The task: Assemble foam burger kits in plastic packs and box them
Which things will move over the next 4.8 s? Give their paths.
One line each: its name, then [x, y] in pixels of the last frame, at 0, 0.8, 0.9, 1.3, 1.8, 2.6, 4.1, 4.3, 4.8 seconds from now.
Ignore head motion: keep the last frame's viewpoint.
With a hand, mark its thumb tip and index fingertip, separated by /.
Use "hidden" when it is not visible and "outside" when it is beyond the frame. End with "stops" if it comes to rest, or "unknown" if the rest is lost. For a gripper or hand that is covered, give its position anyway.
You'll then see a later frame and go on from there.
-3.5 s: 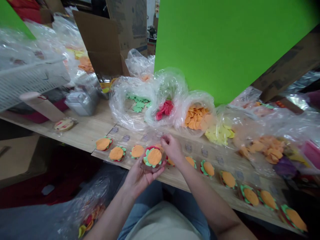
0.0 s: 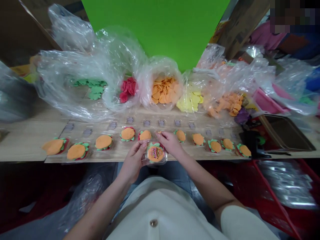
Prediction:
foam burger in clear plastic pack: [155, 153] [167, 144] [167, 149] [163, 142] [156, 140] [156, 192] [153, 197] [151, 198] [150, 204]
left hand: [150, 145]/[151, 142] [154, 137]/[157, 138] [160, 141]/[163, 137] [162, 142]/[154, 131] [155, 139]/[152, 133] [154, 189]/[158, 184] [160, 187]/[159, 190] [156, 189]/[158, 187] [156, 191]/[151, 196]
right hand: [156, 134]/[162, 143] [173, 131]/[174, 142] [169, 131]/[173, 142] [173, 132]/[166, 137] [168, 138]/[166, 144] [164, 187]/[166, 189] [162, 195]/[164, 194] [159, 193]/[159, 191] [156, 201]/[156, 200]

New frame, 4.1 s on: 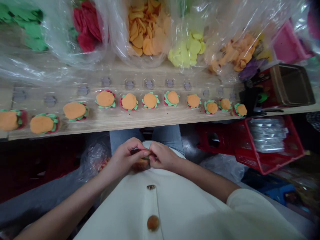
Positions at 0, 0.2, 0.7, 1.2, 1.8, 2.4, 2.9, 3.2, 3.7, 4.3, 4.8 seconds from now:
foam burger in clear plastic pack: [142, 161] [139, 162] [139, 167] [137, 134] [149, 156] [150, 164] [148, 165] [148, 160] [150, 165] stops
left hand: [148, 152]/[147, 154] [143, 154]/[145, 152] [143, 156]/[140, 161] [135, 135]/[133, 128] [145, 148]/[149, 144] [151, 157]/[155, 154] [153, 153]/[154, 154] [150, 153]/[153, 147] [154, 156]/[155, 156] [152, 159]/[152, 158] [151, 158]/[151, 160]
right hand: [152, 158]/[153, 157] [148, 157]/[148, 155] [145, 163]/[146, 162] [147, 139]/[150, 143] [158, 151]/[159, 151] [156, 162]/[156, 160] [155, 162]/[157, 163] [158, 157]/[158, 157] [156, 161]/[156, 159] [156, 162]/[155, 159] [155, 165]/[158, 164]

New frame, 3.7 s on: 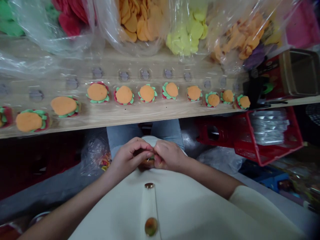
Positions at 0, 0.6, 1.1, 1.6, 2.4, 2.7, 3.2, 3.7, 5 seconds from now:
foam burger in clear plastic pack: [147, 161] [148, 161] [149, 161] [171, 116] [190, 105] [192, 109] [189, 113] [194, 105] [177, 90]
left hand: [151, 153]/[152, 152] [149, 156]/[150, 154] [149, 154]/[148, 156] [148, 99]/[157, 101] [218, 94]/[209, 88] [219, 101]/[210, 94] [213, 107]/[203, 100] [220, 97]/[215, 93] [188, 78]/[186, 70]
right hand: [154, 157]/[155, 155] [154, 158]/[153, 155] [153, 161]/[156, 161] [193, 113]/[190, 119] [276, 98]/[277, 99] [283, 106]/[280, 106] [286, 98]/[284, 100] [265, 110]/[259, 111] [196, 105]/[190, 106]

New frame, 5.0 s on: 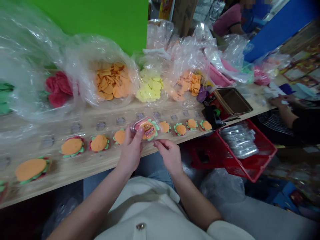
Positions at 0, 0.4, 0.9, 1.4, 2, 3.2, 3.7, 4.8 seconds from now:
foam burger in clear plastic pack: [146, 130] [136, 133] outside outside stops
foam burger in clear plastic pack: [2, 190] [2, 190] [2, 190] [2, 190] hidden [101, 184] [106, 167] [114, 155]
left hand: [141, 128]/[141, 121] [119, 128]/[126, 124] outside unknown
right hand: [156, 143]/[154, 144] [129, 150]/[129, 150] [108, 162]/[110, 163] [87, 176]/[90, 177] outside [82, 165]/[97, 170] [106, 152]/[109, 159] [119, 139]/[115, 147]

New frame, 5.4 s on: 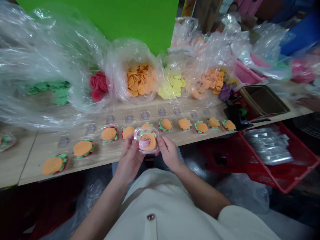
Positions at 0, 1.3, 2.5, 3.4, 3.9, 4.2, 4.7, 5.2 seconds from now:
foam burger in clear plastic pack: [147, 141] [158, 193] [156, 192] [180, 135] [186, 135] [190, 135] [177, 124] [166, 125]
left hand: [137, 141]/[139, 135] [155, 182]/[155, 182] [158, 180]/[159, 181] [187, 128]/[181, 124] unknown
right hand: [161, 137]/[160, 144] [160, 183]/[164, 186] [161, 185]/[165, 188] [224, 138]/[219, 138] [257, 117]/[255, 119] [256, 126]/[252, 128] [192, 135]/[196, 121] [172, 136]/[177, 123]

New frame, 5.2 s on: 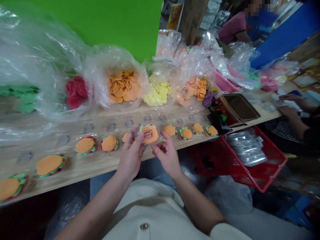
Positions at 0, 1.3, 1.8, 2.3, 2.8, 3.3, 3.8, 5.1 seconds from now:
foam burger in clear plastic pack: [149, 134] outside outside stops
foam burger in clear plastic pack: [10, 188] [10, 188] [10, 188] [11, 191] outside outside [29, 200] [107, 157]
left hand: [143, 135]/[142, 128] outside unknown
right hand: [153, 146]/[159, 132] [119, 162]/[122, 161] [89, 159]/[91, 162] outside outside outside outside/[13, 183] [120, 137]/[120, 149]

